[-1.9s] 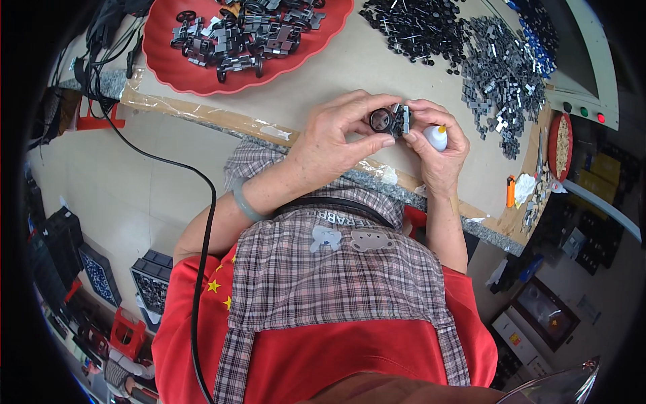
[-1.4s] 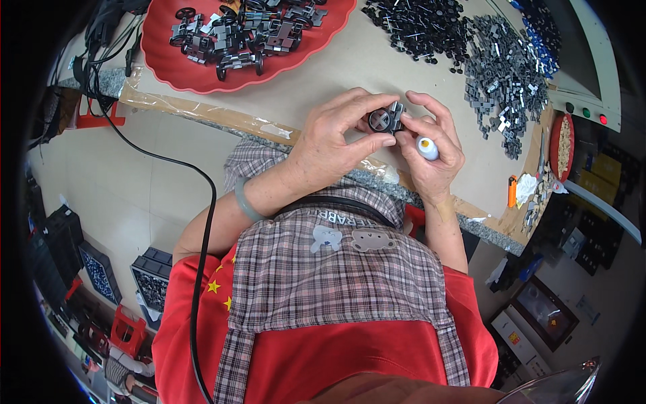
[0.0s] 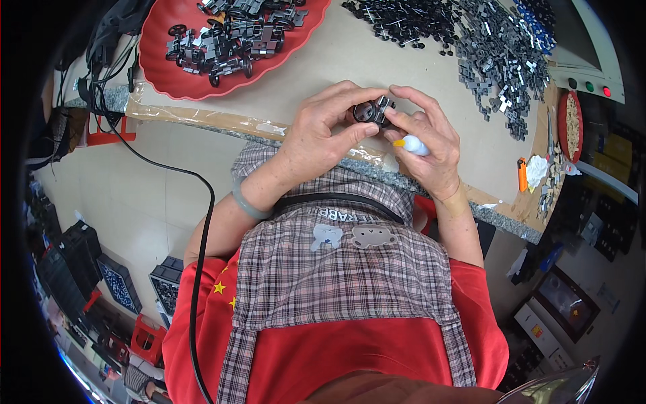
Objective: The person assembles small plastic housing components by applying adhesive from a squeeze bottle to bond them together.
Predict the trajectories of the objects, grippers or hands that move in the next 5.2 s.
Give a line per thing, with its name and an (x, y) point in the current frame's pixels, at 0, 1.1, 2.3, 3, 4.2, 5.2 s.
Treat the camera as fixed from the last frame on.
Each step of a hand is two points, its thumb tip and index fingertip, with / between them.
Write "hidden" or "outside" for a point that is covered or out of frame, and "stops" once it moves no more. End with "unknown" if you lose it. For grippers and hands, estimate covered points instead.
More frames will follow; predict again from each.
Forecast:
white glue squeeze bottle with yellow nozzle: (414, 145) (412, 128) (429, 100) outside (434, 80) (408, 136)
gray toy chassis with black wheels: (372, 111) (378, 108) (393, 88) hidden hidden hidden
gray toy chassis with black wheels: hidden hidden hidden hidden (393, 67) (353, 89)
left hand: (371, 127)/(381, 94) (378, 120)/(379, 107) (378, 114)/(366, 66) (374, 124)/(389, 96) (363, 94)/(363, 62) (344, 84)/(345, 70)
right hand: (389, 131)/(390, 108) (380, 128)/(386, 118) (399, 97)/(402, 92) outside (412, 89)/(408, 77) (391, 121)/(397, 102)

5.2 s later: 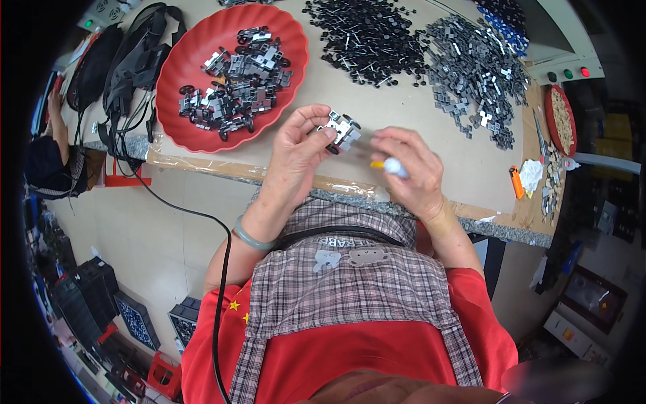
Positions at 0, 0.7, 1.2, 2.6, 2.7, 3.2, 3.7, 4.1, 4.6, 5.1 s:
white glue squeeze bottle with yellow nozzle: (394, 167) (426, 89) (444, 92) (403, 150) (402, 151) (397, 157) (401, 147) (394, 147) (412, 141) (404, 144)
gray toy chassis with black wheels: (340, 132) (352, 147) (360, 148) (362, 158) (361, 156) (360, 162) (361, 159) (352, 157) (343, 153) (344, 155)
small black axle with wheels: hidden hidden (415, 92) (370, 150) (369, 149) (367, 148) (366, 146) (355, 144) (345, 140) (346, 141)
left hand: (331, 129)/(331, 116) (349, 144)/(353, 123) (355, 152)/(361, 127) (360, 159)/(366, 142) (362, 158)/(365, 140) (357, 147)/(360, 142) (349, 147)/(359, 141) (340, 144)/(347, 139) (324, 136)/(338, 135) (323, 138)/(337, 137)
right hand: (378, 156)/(379, 139) (420, 88)/(425, 83) (417, 98)/(418, 94) (375, 161)/(378, 146) (373, 160)/(374, 143) (369, 159)/(372, 146) (374, 152)/(371, 139) (366, 150)/(367, 126) (390, 149)/(403, 114) (399, 153)/(418, 106)

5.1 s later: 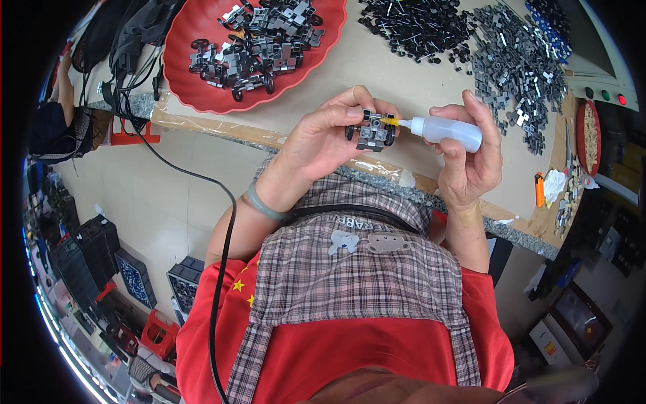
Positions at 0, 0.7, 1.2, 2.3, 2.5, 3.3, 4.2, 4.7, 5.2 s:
white glue squeeze bottle with yellow nozzle: (444, 131) (443, 133) (454, 131) (448, 136) (439, 139) (435, 138) (450, 140) (517, 118) (506, 113)
gray toy chassis with black wheels: (373, 131) (374, 131) (373, 126) (373, 122) (372, 122) (373, 122) (373, 118) stops
small black axle with wheels: (378, 116) (379, 117) (377, 111) (378, 106) (376, 106) (377, 107) (376, 103) stops
right hand: (439, 141)/(464, 92) (428, 143)/(460, 95) (450, 141)/(475, 94) (429, 148)/(468, 105) (431, 151)/(462, 103) (420, 149)/(453, 105) (431, 150)/(470, 110) (512, 117)/(521, 105) (497, 109)/(502, 97)

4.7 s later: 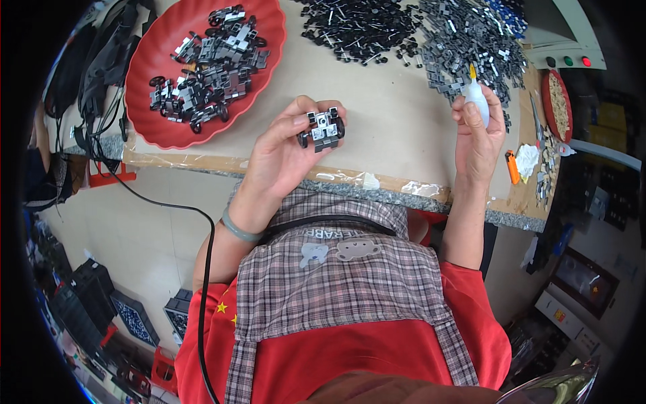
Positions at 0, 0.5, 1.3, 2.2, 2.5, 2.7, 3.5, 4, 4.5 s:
white glue squeeze bottle with yellow nozzle: (475, 101) (465, 98) (446, 108) (431, 125) (398, 134) (398, 133) (388, 150) (393, 133) (389, 131)
gray toy chassis with black wheels: (323, 128) (323, 129) (323, 130) (335, 129) (344, 131) (342, 134) (344, 133) (351, 143) (349, 119)
small black axle with wheels: (322, 114) (321, 114) (322, 115) (335, 114) hidden hidden hidden hidden hidden
small gray plastic plate: hidden hidden (424, 101) (401, 117) (364, 127) (365, 126) (360, 120) hidden hidden
left hand: (301, 118)/(316, 115) (300, 117)/(314, 113) (302, 118)/(317, 115) (314, 115)/(326, 114) (333, 113)/(337, 114) (342, 117)/(346, 116) (339, 117)/(346, 114) (346, 121)/(354, 114) (354, 136)/(355, 113)
right hand: (469, 101)/(477, 88) (456, 96)/(459, 83) (435, 109)/(440, 94) (402, 131)/(402, 108) (366, 142)/(371, 114) (368, 140)/(373, 112) (366, 148)/(361, 121) (366, 146)/(364, 125) (361, 138)/(364, 125)

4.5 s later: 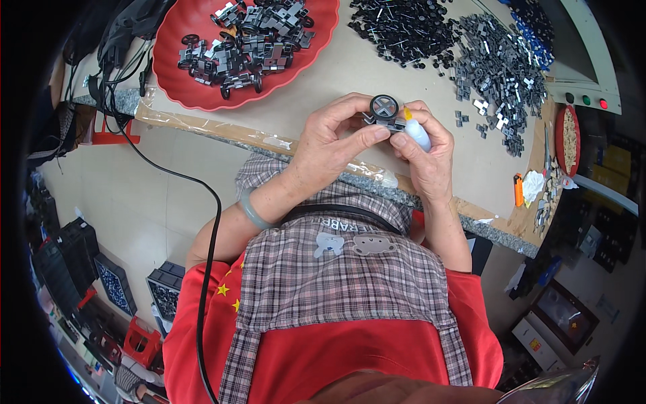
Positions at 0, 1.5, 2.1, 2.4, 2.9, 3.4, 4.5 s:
white glue squeeze bottle with yellow nozzle: (417, 133) (420, 127) (349, 40) (407, 14) outside outside (426, 115)
gray toy chassis with black wheels: (384, 114) (384, 107) (270, 68) stops
gray toy chassis with black wheels: hidden hidden hidden hidden hidden outside (358, 122)
left hand: (385, 131)/(388, 110) (378, 125)/(376, 92) (365, 124)/(371, 99) (372, 133)/(385, 118) (377, 142)/(391, 130) (375, 141)/(390, 131) (361, 124)/(364, 113)
right hand: (390, 135)/(394, 123) (393, 123)/(401, 125) (317, 51)/(321, 32) (372, 12)/(376, 5) outside outside (400, 124)/(398, 113)

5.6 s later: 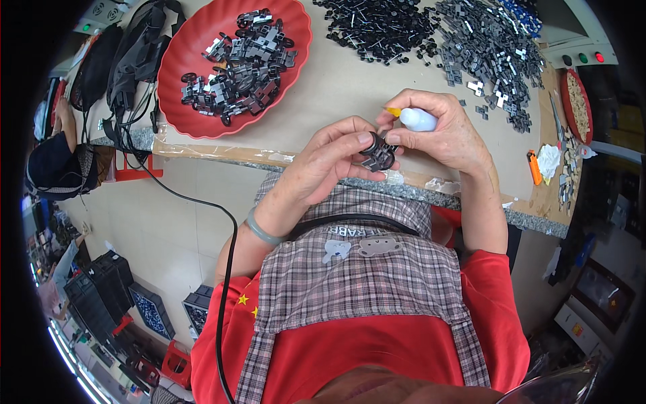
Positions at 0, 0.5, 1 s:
white glue squeeze bottle with yellow nozzle: (416, 119) (452, 81) (442, 66)
gray toy chassis with black wheels: (376, 153) (375, 140) (374, 136)
left hand: (364, 128)/(382, 132) (352, 124)/(373, 127) (351, 119)/(374, 117)
right hand: (386, 133)/(384, 118) (425, 83)/(427, 73) (430, 66)/(433, 58)

